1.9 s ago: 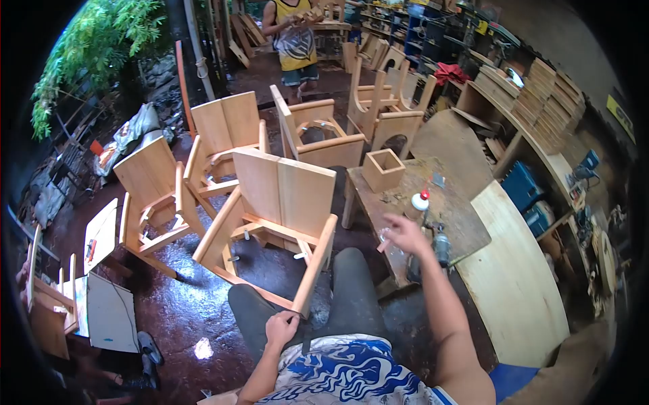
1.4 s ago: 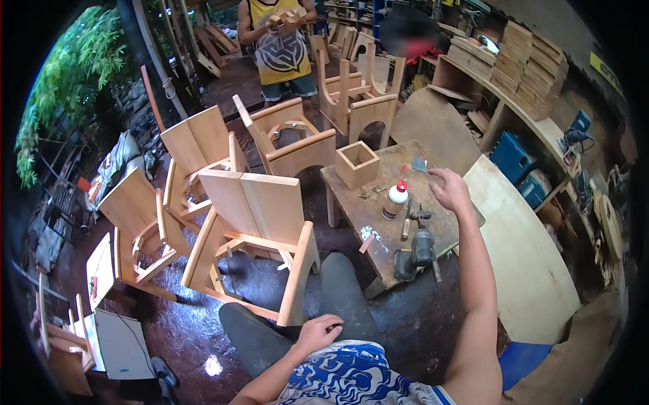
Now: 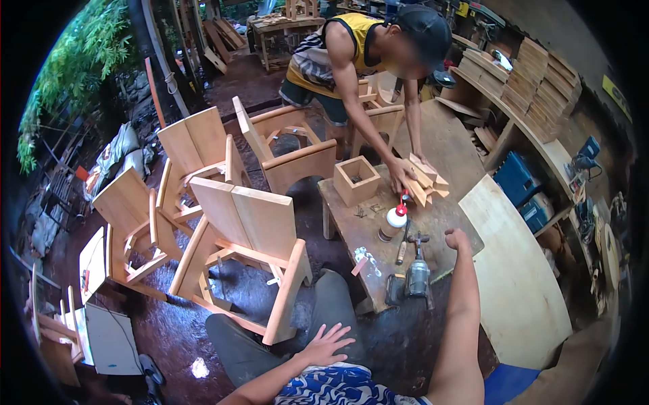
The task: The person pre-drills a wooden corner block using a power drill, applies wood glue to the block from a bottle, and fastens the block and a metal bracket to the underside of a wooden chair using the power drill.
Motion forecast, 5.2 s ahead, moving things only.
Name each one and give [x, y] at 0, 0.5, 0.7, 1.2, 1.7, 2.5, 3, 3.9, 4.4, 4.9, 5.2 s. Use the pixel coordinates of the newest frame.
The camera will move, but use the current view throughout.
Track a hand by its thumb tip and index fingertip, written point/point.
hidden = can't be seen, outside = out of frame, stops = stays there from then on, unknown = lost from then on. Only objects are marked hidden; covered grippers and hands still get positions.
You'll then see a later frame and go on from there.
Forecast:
wooden corner block with metal bracket: hidden [423, 188] [423, 188] [422, 188] [407, 167] [297, 351] [332, 322] [341, 300] stops
left hand: [345, 358]/[353, 341] [347, 356]/[355, 338] [349, 355]/[356, 337] [348, 356]/[357, 338] [346, 355]/[351, 339] [287, 359]/[293, 347] [327, 333]/[325, 320] [342, 315]/[335, 301] stops
right hand: [451, 239]/[446, 233] [436, 226]/[440, 219] [422, 213]/[432, 202] [423, 204]/[428, 198] [418, 185]/[420, 178] [322, 348]/[317, 337] [354, 323]/[351, 309] [363, 215]/[361, 213] stops

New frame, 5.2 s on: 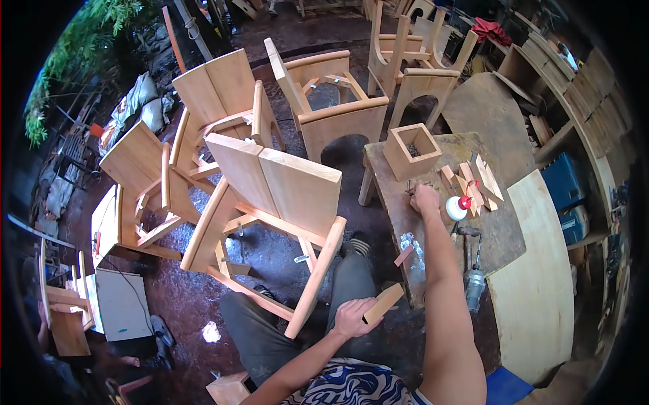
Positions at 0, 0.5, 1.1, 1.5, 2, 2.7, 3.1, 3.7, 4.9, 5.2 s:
wooden corner block with metal bracket: [383, 304] [384, 309] [380, 308] [378, 308] [381, 310] [380, 310] [380, 310] [384, 301] [396, 297] [396, 297]
cordless power drill: [474, 289] [474, 289] [466, 287] [467, 288] [467, 288] [467, 288] [467, 288] [467, 289] [461, 311] [461, 308]
dark screw: hidden hidden hidden hidden hidden [482, 230] [480, 235] [479, 237] [421, 296] [420, 295]
right hand: [417, 196]/[416, 195] [408, 254]/[409, 254] [454, 262]/[453, 261] [475, 254]/[477, 246] [491, 230]/[489, 224] [483, 227]/[477, 222] [483, 229]/[475, 228] [449, 307]/[456, 290] [454, 329]/[455, 311] [455, 327]/[455, 310]

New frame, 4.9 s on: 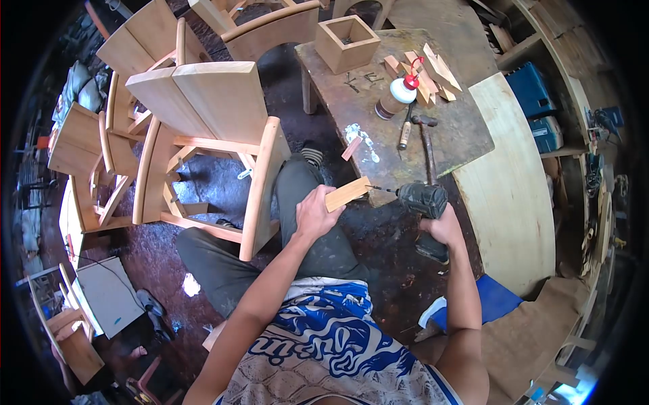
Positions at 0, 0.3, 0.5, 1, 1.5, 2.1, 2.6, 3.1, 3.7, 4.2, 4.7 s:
cordless power drill: [426, 201] [425, 199] [425, 198] [424, 194] [424, 194] [419, 182] [414, 175] [415, 176] [412, 178] [406, 177] [403, 181]
right hand: [422, 225]/[420, 204] [422, 223]/[420, 203] [422, 222]/[419, 202] [423, 217]/[418, 199] [424, 218]/[420, 202] [424, 207]/[414, 183] [422, 199]/[413, 179] [424, 200]/[413, 181] [421, 200]/[414, 183] [416, 196]/[409, 181] [405, 202]/[402, 180]

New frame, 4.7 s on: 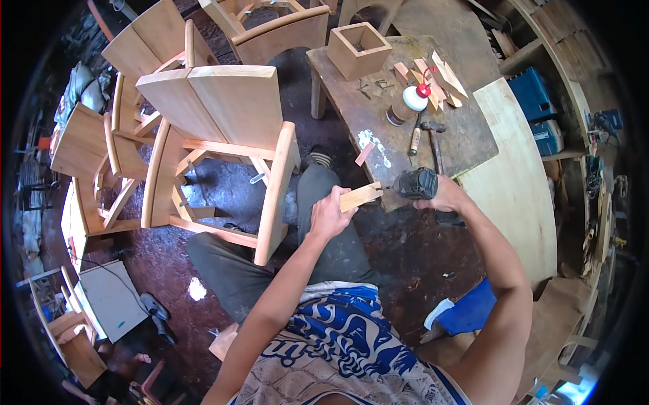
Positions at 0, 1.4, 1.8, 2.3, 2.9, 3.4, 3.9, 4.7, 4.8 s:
wooden corner block with metal bracket: [361, 196] [362, 197] [362, 197] [361, 198] [348, 182] [330, 179] [334, 202] [371, 202] [374, 201]
cordless power drill: [418, 186] [432, 188] [432, 190] [429, 188] [466, 184] [458, 182] stops
right hand: [418, 207]/[415, 186] [426, 210]/[422, 190] [431, 207]/[423, 190] [430, 205]/[425, 191] [446, 198]/[447, 188] [437, 169]/[449, 169] [377, 234]/[393, 210] [402, 174]/[402, 175] [409, 162]/[410, 163]

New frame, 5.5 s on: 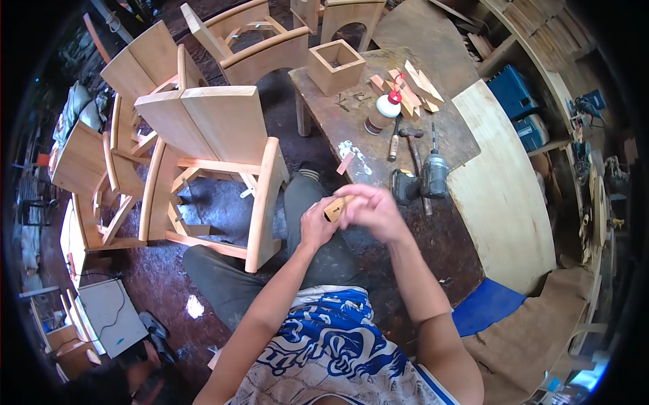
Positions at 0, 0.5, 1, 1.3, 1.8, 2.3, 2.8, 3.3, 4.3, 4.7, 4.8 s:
right hand: [348, 213]/[337, 198] [362, 360]/[344, 360] [423, 386]/[406, 380] [470, 381]/[440, 382] [470, 159]/[461, 140] [449, 125]/[447, 118] [446, 114]/[443, 111] [437, 116]/[433, 112] [436, 123]/[426, 123] [440, 173]/[435, 158] [427, 197]/[428, 177]

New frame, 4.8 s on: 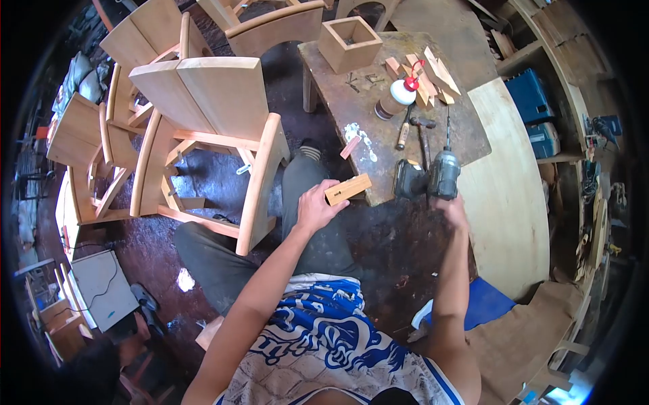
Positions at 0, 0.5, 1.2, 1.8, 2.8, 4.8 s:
cordless power drill: [442, 176] [445, 190] [426, 196] [422, 194] [411, 173] [427, 179]
dark screw: [449, 112] [421, 139] [373, 183] [371, 184] [367, 179] [371, 177]
right hand: [433, 194]/[437, 172] [421, 194]/[432, 183] [424, 218]/[421, 199] [419, 217]/[417, 197] [419, 197]/[411, 179] [425, 206]/[420, 194]

